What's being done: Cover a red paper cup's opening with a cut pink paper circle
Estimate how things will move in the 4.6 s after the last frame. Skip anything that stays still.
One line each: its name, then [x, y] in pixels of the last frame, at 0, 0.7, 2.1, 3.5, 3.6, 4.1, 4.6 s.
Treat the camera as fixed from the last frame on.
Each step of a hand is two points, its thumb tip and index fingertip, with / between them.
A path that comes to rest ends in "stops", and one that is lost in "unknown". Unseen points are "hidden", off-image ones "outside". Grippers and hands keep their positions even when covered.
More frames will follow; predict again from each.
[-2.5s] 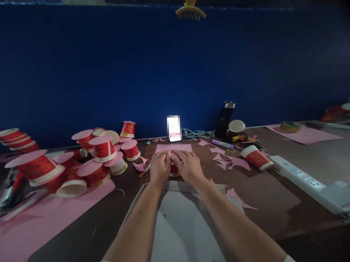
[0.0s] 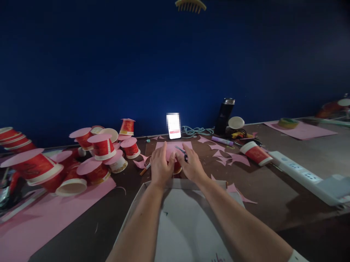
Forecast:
left hand: [174, 154]/[167, 142] [173, 154]/[167, 144] [172, 158]/[173, 153] [170, 155]/[170, 147] [170, 155]/[169, 147] [170, 155]/[168, 146] [171, 155]/[171, 148]
right hand: [178, 154]/[182, 144] [177, 154]/[182, 146] [176, 155]/[180, 148] [176, 157]/[176, 149] [176, 157]/[176, 149] [175, 153]/[173, 146] [175, 154]/[172, 149]

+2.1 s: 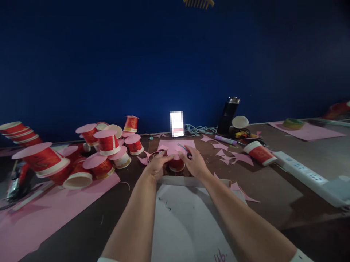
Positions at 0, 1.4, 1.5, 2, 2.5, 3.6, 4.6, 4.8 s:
left hand: [176, 155]/[176, 151] [174, 152]/[173, 144] [174, 152]/[173, 145] [174, 152]/[172, 143] [174, 152]/[174, 146] [175, 152]/[172, 144] [156, 144]/[153, 139] [153, 144]/[155, 143]
right hand: [180, 153]/[183, 145] [179, 154]/[179, 146] [179, 154]/[179, 146] [179, 151]/[176, 143] [178, 151]/[175, 146] [181, 153]/[181, 145] [178, 157]/[189, 141] [176, 166]/[186, 144]

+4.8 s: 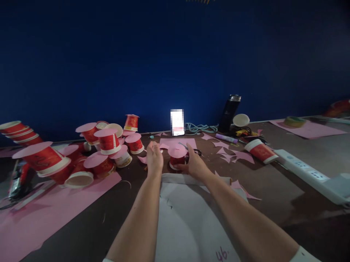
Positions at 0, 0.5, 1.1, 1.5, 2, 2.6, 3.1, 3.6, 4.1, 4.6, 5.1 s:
red paper cup topped with pink circle: [177, 158] [183, 146] [186, 142] [182, 144] [174, 148] [143, 144] [70, 147] [78, 154] stops
left hand: [154, 143]/[155, 142] [156, 142]/[159, 142] [183, 149]/[178, 144] [188, 153]/[184, 149] [184, 157]/[179, 152] [155, 148]/[138, 145] [90, 152]/[60, 157] [91, 157]/[61, 157] [107, 146]/[87, 134] [164, 148]/[160, 141] [172, 148]/[174, 151]
right hand: [177, 165]/[187, 142] [186, 148]/[183, 143] [188, 143]/[185, 140] [188, 144]/[187, 138] [184, 147]/[183, 143] [169, 154]/[170, 145] [168, 154]/[167, 150] [168, 154]/[166, 152] [170, 153]/[168, 150] [178, 154]/[176, 147] [222, 133]/[227, 126]

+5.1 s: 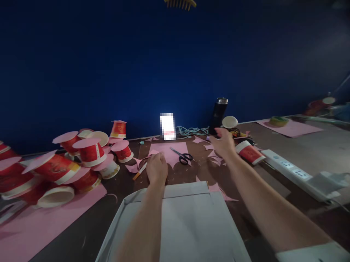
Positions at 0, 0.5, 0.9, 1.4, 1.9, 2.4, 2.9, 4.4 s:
red paper cup: [251, 154] [240, 145] [170, 143] [170, 149] [169, 143] [194, 138] [190, 140] [185, 140]
red paper cup: hidden hidden [167, 138] [163, 146] [163, 149] [169, 147] [156, 145] [134, 144]
white glue pen with orange cap: [141, 171] [141, 171] [141, 171] [141, 171] [141, 171] [141, 171] [141, 171] [158, 148]
left hand: [162, 154]/[164, 157] [166, 153]/[164, 153] [150, 151]/[149, 147] [157, 152]/[160, 150] [168, 156]/[170, 155] [164, 155]/[165, 154] [156, 153]/[154, 152] [138, 153]/[139, 152]
right hand: [211, 137]/[216, 129] [230, 147]/[241, 136] [165, 147]/[173, 133] [165, 154]/[171, 141] [167, 149]/[169, 146] [185, 139]/[191, 139] [190, 142]/[204, 131] [164, 154]/[164, 150]

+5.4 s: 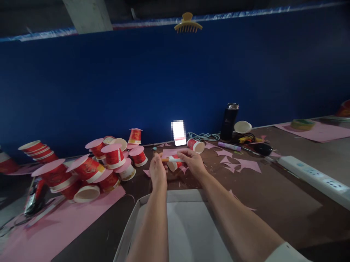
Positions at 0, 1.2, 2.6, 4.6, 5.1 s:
red paper cup: [174, 164] [175, 159] [173, 158] [178, 153] [182, 157]
white glue pen with orange cap: [172, 159] [185, 155] [193, 154] [190, 150] [191, 154]
left hand: [159, 154]/[163, 155] [186, 162]/[186, 172] [171, 165]/[171, 163] unknown
right hand: [178, 153]/[178, 154] [188, 146]/[189, 154] [189, 150]/[188, 144] [188, 148]/[186, 144] [186, 149]/[184, 145]

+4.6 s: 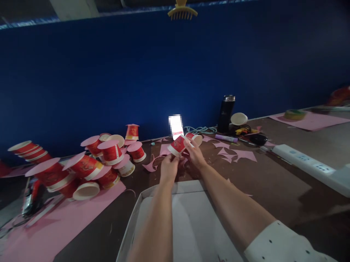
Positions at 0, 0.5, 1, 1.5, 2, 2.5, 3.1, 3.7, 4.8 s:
red paper cup: [177, 146] [181, 150] [167, 150] stops
white glue pen with orange cap: [189, 141] [190, 144] [185, 144] [181, 149] [180, 149] stops
right hand: [186, 141]/[185, 137] [185, 142]/[183, 139] [181, 145]/[178, 139] [173, 152]/[170, 149] [172, 152]/[170, 150] [171, 153]/[170, 150] [172, 152]/[170, 150] [170, 152]/[168, 151] [170, 153]/[169, 154]

